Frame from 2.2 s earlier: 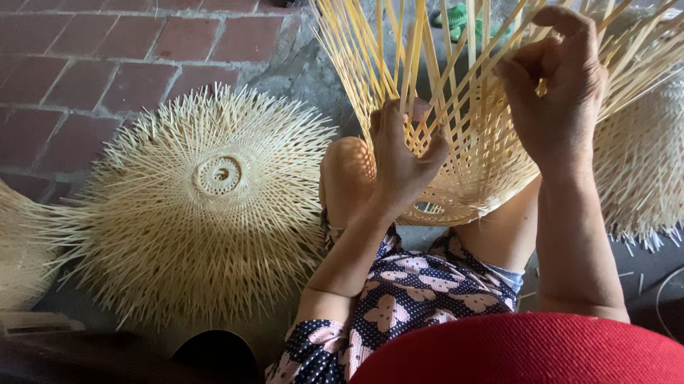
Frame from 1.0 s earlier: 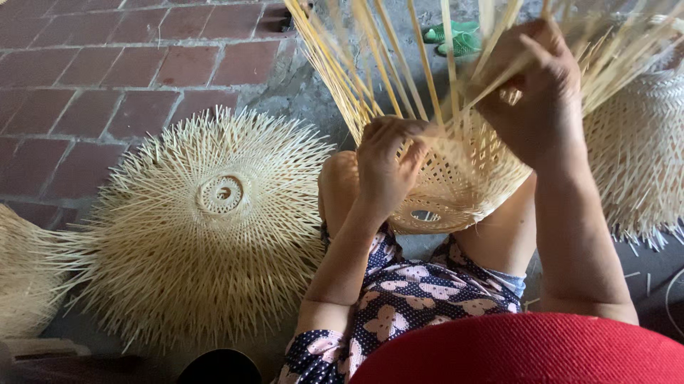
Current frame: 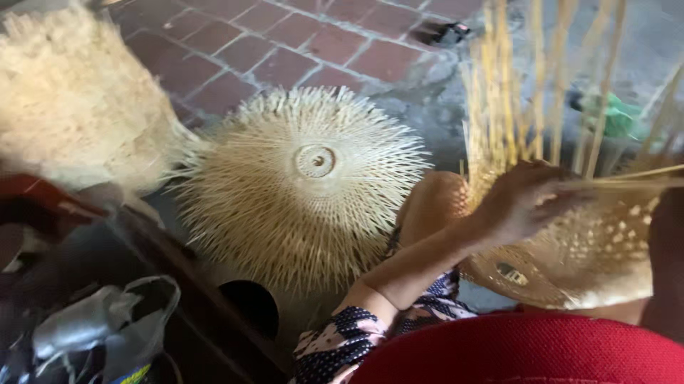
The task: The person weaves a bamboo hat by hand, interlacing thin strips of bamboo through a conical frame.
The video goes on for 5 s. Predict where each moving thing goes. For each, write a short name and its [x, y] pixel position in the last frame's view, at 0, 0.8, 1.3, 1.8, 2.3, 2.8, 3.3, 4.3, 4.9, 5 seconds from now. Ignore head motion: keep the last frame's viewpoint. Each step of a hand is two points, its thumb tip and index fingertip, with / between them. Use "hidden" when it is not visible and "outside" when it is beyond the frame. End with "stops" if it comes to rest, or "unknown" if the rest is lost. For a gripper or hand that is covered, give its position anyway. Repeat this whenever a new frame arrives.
partly woven bamboo hat: [566, 219] [585, 229] [592, 229] [598, 229] [568, 213] [581, 232] [600, 236] [613, 245] [603, 251] [606, 253]
left hand: [585, 205]/[590, 193] [576, 214]/[579, 204] [570, 205]/[582, 192] [561, 203]/[558, 184] [530, 164]/[520, 163] [568, 214]/[567, 196] [581, 232]/[591, 193] [599, 238]/[611, 196] [598, 236]/[597, 222] [599, 235]/[599, 226]
right hand: [653, 143]/[664, 125] [619, 143]/[647, 162] [626, 150]/[641, 157] [642, 213]/[655, 186] [633, 155]/[632, 160] [669, 172]/[669, 157] [683, 183]/outside [671, 198]/outside [639, 205]/[655, 184] [621, 202]/[644, 184]

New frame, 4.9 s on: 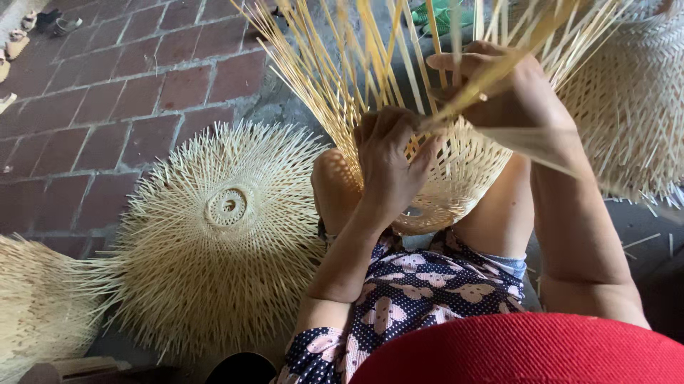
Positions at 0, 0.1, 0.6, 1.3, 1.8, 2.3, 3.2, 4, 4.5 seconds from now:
partly woven bamboo hat: [449, 149] [450, 150] [441, 149] [433, 149] [428, 151] [433, 148] [417, 140] [425, 141] [423, 143]
left hand: [441, 138]/[429, 129] [438, 139]/[430, 134] [426, 133]/[416, 128] [422, 128]/[408, 121] [413, 132]/[412, 130] [415, 132]/[409, 130] [386, 109]/[368, 111] [409, 131]/[397, 123] [407, 133]/[394, 122]
right hand: [447, 96]/[444, 71] [435, 101]/[439, 76] [453, 69]/[463, 46] [480, 80]/[462, 72] [421, 68]/[428, 50] [403, 101]/[409, 89] [438, 56]/[451, 66] [410, 94]/[404, 75] [428, 82]/[431, 68]

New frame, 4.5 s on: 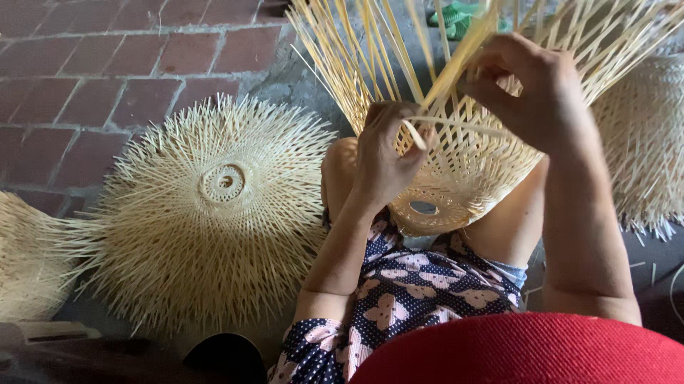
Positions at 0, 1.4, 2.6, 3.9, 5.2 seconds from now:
partly woven bamboo hat: [454, 147] [464, 147] [452, 146] [462, 144] [473, 161]
left hand: [437, 136]/[427, 123] [430, 133]/[431, 128] [420, 122]/[416, 118] [452, 137]/[445, 111] [458, 144]/[464, 135]
right hand: [472, 86]/[479, 73] [428, 98]/[435, 78] [501, 88]/[461, 82] [510, 80]/[537, 51] [468, 110]/[488, 92]

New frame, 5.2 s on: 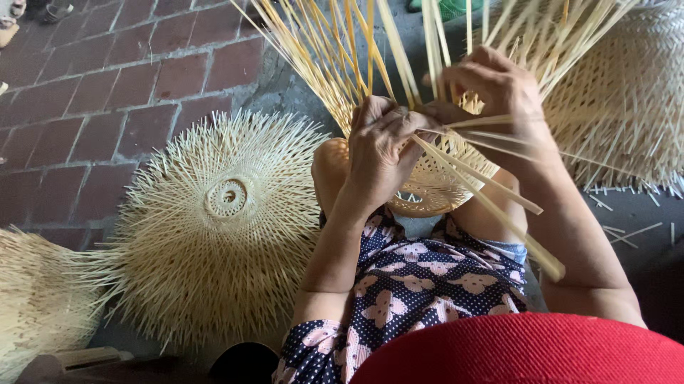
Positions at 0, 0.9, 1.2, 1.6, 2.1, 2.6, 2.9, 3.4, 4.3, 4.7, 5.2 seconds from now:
partly woven bamboo hat: [444, 149] [460, 141] [458, 142] [456, 145] [452, 143] [445, 148] [444, 143] [439, 142] [436, 137] [431, 138] [430, 139]
left hand: [428, 134]/[430, 125] [427, 115]/[442, 128] [441, 130]/[441, 122] [442, 132]/[441, 127] [432, 128]/[427, 117] [433, 131]/[429, 128] [421, 117]/[410, 111] [418, 121]/[413, 119] [413, 122]/[412, 111] [410, 124]/[411, 118] [418, 122]/[414, 117]
right hand: [431, 99]/[446, 78] [474, 59]/[485, 31] [461, 71]/[471, 70] [444, 100]/[445, 81] [478, 68]/[487, 54] [433, 97]/[442, 72] [450, 114]/[452, 94] [429, 67]/[432, 46] [440, 62]/[449, 20] [420, 68]/[434, 45] [416, 86]/[424, 63]

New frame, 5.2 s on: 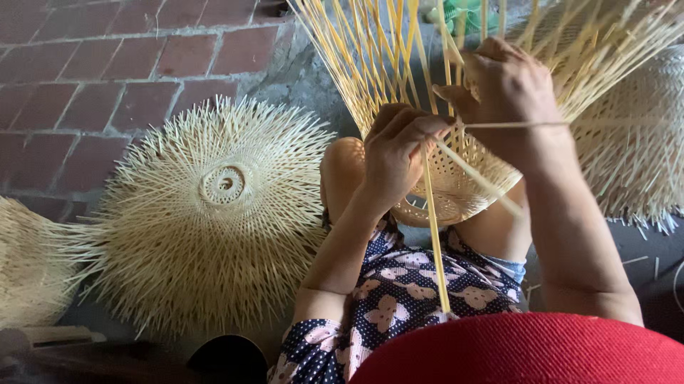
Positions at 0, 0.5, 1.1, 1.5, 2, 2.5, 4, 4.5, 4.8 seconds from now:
partly woven bamboo hat: [457, 149] [455, 145] [442, 137] [449, 142] [453, 146] [466, 150] [463, 145] [461, 147] [457, 145]
left hand: [446, 131]/[445, 125] [441, 122]/[431, 112] [401, 94]/[370, 70] [408, 122]/[391, 116] [425, 119]/[419, 122] [456, 133]/[443, 113] [446, 133]/[443, 119] [443, 130]/[446, 124] [446, 126]/[435, 112]
right hand: [451, 95]/[463, 73] [476, 80]/[477, 72] [462, 65]/[471, 71] [486, 67]/[486, 54] [494, 71]/[492, 65] [486, 94]/[488, 75] [466, 61]/[480, 57] [449, 95]/[451, 90] [491, 97]/[484, 65]

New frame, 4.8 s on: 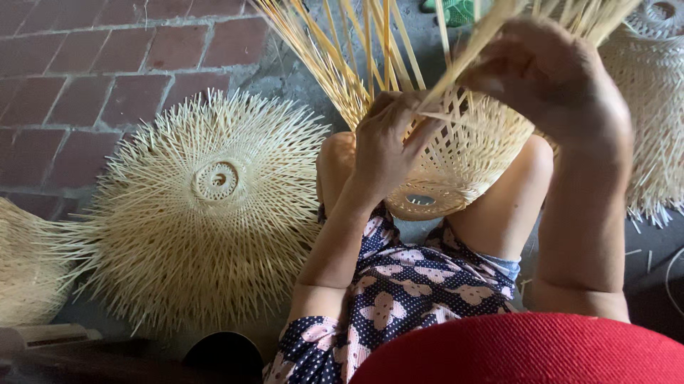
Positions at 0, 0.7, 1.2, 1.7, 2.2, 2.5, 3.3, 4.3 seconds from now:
partly woven bamboo hat: [454, 139] [454, 138] [444, 131] [440, 133] [429, 125] [429, 126] [450, 134] [450, 132]
left hand: [442, 120]/[431, 105] [428, 120]/[430, 106] [419, 115]/[411, 90] [420, 114]/[407, 84] [387, 100]/[355, 69] [398, 93]/[382, 86] [432, 113]/[423, 95] [425, 112]/[421, 97]
right hand: [490, 89]/[483, 56] [424, 76]/[440, 62] [444, 60]/[455, 51] [456, 54]/[448, 34] [458, 47]/[471, 17] [456, 48]/[467, 46] [479, 37]/[480, 46] [453, 51]/[463, 25]

